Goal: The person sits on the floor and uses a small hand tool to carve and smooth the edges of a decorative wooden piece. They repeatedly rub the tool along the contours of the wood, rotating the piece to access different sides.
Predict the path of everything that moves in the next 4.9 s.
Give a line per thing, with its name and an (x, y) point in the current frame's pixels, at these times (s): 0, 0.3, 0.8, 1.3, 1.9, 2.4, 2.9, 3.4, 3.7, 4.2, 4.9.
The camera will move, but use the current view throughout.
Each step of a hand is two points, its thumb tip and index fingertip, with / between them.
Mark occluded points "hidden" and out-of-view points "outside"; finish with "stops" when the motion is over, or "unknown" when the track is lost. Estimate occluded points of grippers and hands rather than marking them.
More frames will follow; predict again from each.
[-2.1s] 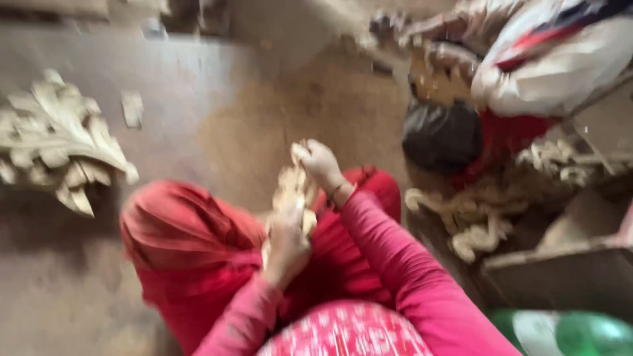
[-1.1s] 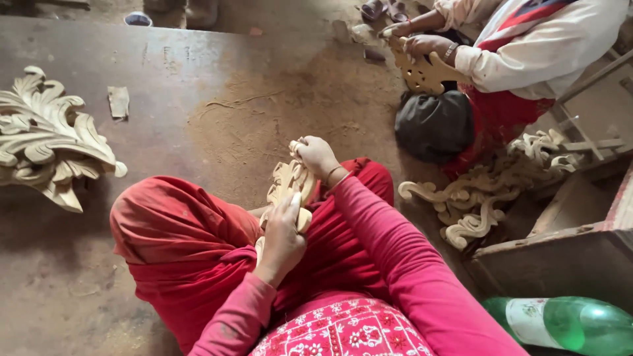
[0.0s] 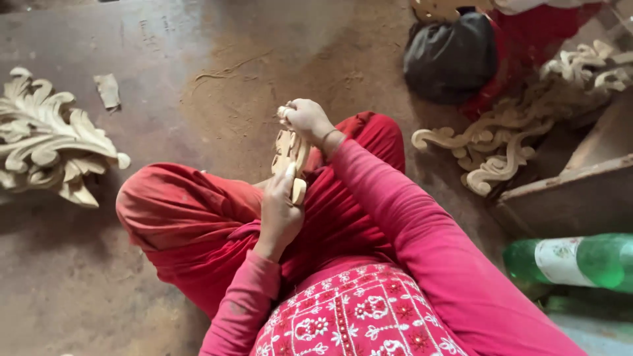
carved wooden leaf ornament: (289, 161) (284, 163) (284, 165) (282, 175) (271, 174) (280, 174) (284, 156) (284, 162) (288, 162) stops
folded brown sandpaper: (288, 109) (277, 114) (276, 106) (267, 115) (291, 108) (264, 132) (294, 110) (296, 126) (298, 135) (303, 118) (294, 124)
left hand: (298, 188)/(293, 163) (294, 184)/(292, 157) (290, 190)/(284, 162) (279, 195)/(279, 167) (274, 196)/(266, 165) (283, 188)/(278, 160) (291, 187)/(285, 161) (297, 185)/(291, 160) (304, 190)/(298, 162) (307, 194)/(302, 167) (297, 192)/(293, 165)
right hand: (274, 117)/(279, 126) (271, 116)/(278, 127) (266, 111)/(271, 118) (260, 118)/(264, 128) (294, 87)/(285, 96) (264, 129)/(252, 126) (281, 111)/(283, 97) (280, 136)/(272, 138) (292, 148)/(287, 137) (302, 112)/(294, 105) (292, 122)/(299, 135)

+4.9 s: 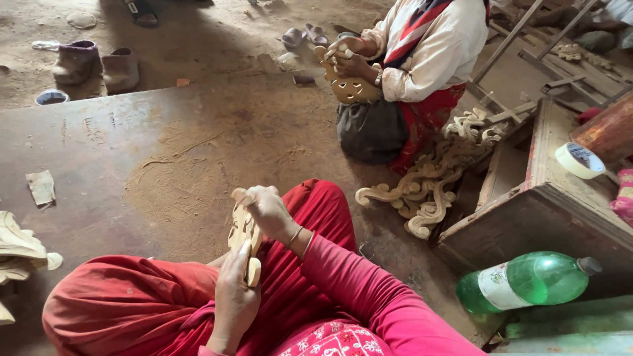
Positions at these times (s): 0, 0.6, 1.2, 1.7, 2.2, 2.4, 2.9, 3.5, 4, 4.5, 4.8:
carved wooden leaf ornament: (243, 235) (238, 247) (241, 244) (236, 250) (250, 247) (241, 249) (243, 245) (236, 245) (241, 245) (243, 241) (237, 245)
folded brown sandpaper: (244, 201) (227, 219) (239, 207) (237, 225) (250, 195) (242, 213) hidden hidden hidden hidden hidden
left hand: (253, 267)/(247, 240) (254, 272)/(254, 246) (259, 280)/(255, 245) (255, 280)/(256, 253) (268, 284)/(270, 248) (263, 281)/(262, 248) (264, 285)/(266, 250) (258, 282)/(254, 246) stops
right hand: (242, 199)/(251, 210) (233, 211)/(231, 208) (237, 207)/(232, 189) (234, 218)/(227, 217) (247, 197)/(238, 212) (251, 208)/(242, 199) (243, 212)/(243, 200) (245, 210)/(238, 209) (250, 206)/(243, 201) (246, 207)/(236, 203) (246, 221)/(240, 209)

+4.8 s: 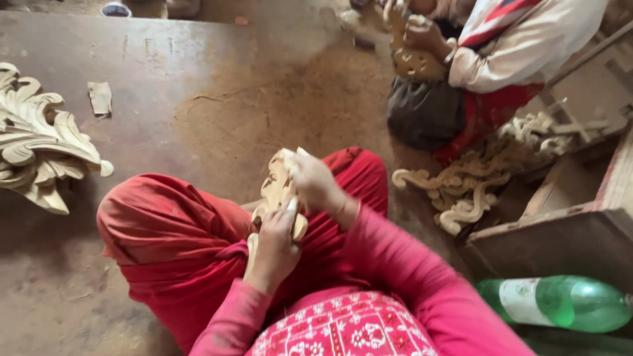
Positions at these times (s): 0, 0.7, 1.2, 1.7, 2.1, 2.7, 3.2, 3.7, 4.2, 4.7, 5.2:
carved wooden leaf ornament: (277, 195) (287, 206) (262, 203) (256, 199) (260, 198) (254, 202) (264, 200) (265, 198) (250, 210) (261, 202) (265, 173)
folded brown sandpaper: hidden (278, 150) (320, 198) (346, 233) (333, 193) (277, 164) (271, 162) (277, 153) (250, 192) (288, 214) (266, 201)
left hand: (291, 237)/(295, 199) (286, 245)/(287, 214) (262, 229)/(257, 195) (255, 221)/(247, 187) (262, 221)/(255, 188) (257, 215)/(252, 187) (266, 220)/(262, 193) (266, 216)/(262, 190) (258, 222)/(256, 196) (261, 229)/(255, 199) (272, 210)/(271, 206)
right hand: (286, 174)/(283, 162) (278, 144)/(269, 145) (319, 175)/(316, 172) (348, 249)/(345, 226) (336, 182)/(324, 188) (270, 168)/(277, 176) (267, 155)/(262, 166) (265, 158)/(270, 165) (241, 194)/(254, 195) (288, 198)/(276, 209) (263, 220)/(258, 183)

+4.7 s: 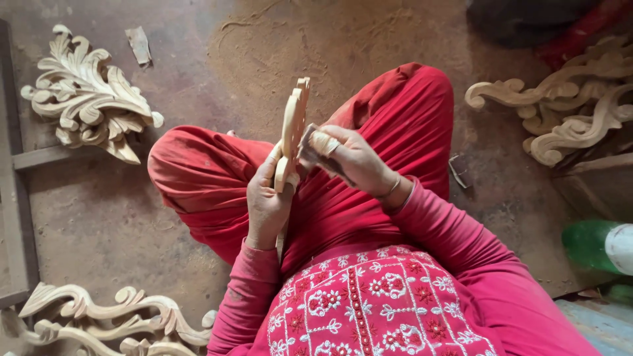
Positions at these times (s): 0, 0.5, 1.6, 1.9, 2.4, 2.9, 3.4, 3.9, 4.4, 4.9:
carved wooden leaf ornament: (291, 143) (290, 111) (284, 110) (285, 102) (299, 111) (301, 114) (298, 120) (296, 115) stops
folded brown sandpaper: (319, 155) (290, 145) (288, 146) (287, 138) (298, 137) (299, 138) (296, 144) (300, 147) (303, 142) (313, 133)
left hand: (293, 173)/(285, 140) (302, 152)/(301, 147) (304, 146)/(289, 125) (303, 141)/(293, 118) (309, 145)/(309, 131) (309, 153)/(303, 139) (309, 153)/(307, 141) (307, 150)/(305, 136) (308, 151)/(308, 137) (308, 149)/(307, 131)
right hand: (317, 138)/(307, 150) (288, 167)/(280, 124) (300, 150)/(286, 134) (296, 145)/(283, 124) (310, 142)/(296, 135) (312, 142)/(296, 139) (311, 145)/(295, 136) (315, 146)/(297, 138) (318, 142)/(301, 137) (333, 132)/(320, 129)

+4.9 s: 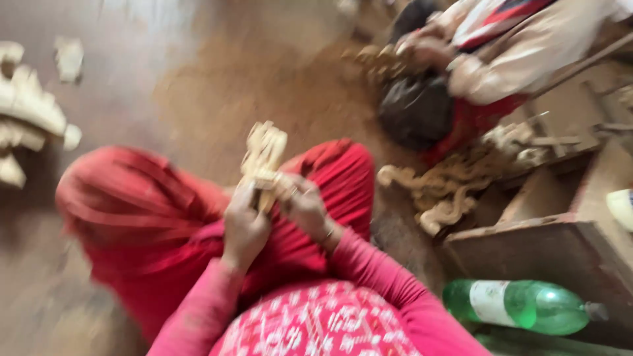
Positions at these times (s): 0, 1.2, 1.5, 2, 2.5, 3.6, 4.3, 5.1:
carved wooden leaf ornament: (263, 165) (254, 161) (255, 161) (251, 169) (250, 169) (271, 169) (262, 178) (262, 176)
folded brown sandpaper: (267, 184) (249, 184) (249, 181) (246, 193) (248, 204) (286, 159) (270, 159) (272, 171)
left hand: (264, 197)/(266, 181) (255, 190)/(261, 186) (256, 197)/(261, 188) (251, 203)/(254, 188) (255, 195)/(254, 182) (273, 196)/(280, 183) (265, 188)/(264, 168) (267, 192)/(269, 180)
right hand: (286, 186)/(273, 182) (269, 185)/(253, 177) (263, 185)/(248, 178) (262, 193)/(242, 186) (259, 207)/(244, 196) (273, 157)/(280, 157) (262, 159)/(265, 157) (268, 159)/(276, 153)

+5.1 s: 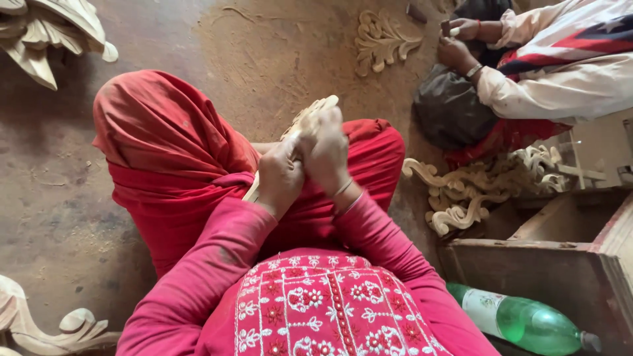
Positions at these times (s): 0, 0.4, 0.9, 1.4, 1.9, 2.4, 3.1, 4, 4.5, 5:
carved wooden leaf ornament: (295, 136) (299, 136) (292, 141) (290, 147) (281, 100) (294, 95) (283, 120) (283, 133) (175, 99) (207, 145)
folded brown sandpaper: (307, 133) (313, 118) (304, 118) (305, 131) (321, 142) (285, 119) (295, 104) (327, 170) (331, 184) (344, 150)
left hand: (296, 154)/(301, 142) (293, 153)/(298, 141) (294, 152)/(291, 128) (295, 168)/(299, 138) (276, 133)/(271, 99) (285, 142)/(287, 135) (277, 154)/(279, 123) (257, 110)/(225, 75) (120, 114)/(124, 90) (203, 170)/(151, 133)
right hand: (306, 120)/(314, 117) (308, 111)/(304, 120) (308, 101)/(302, 107) (309, 114)/(303, 124) (338, 105)/(320, 123) (280, 103)/(288, 112) (279, 106)/(282, 110) (303, 169)/(311, 139) (300, 192)/(311, 159) (367, 121)/(337, 125)

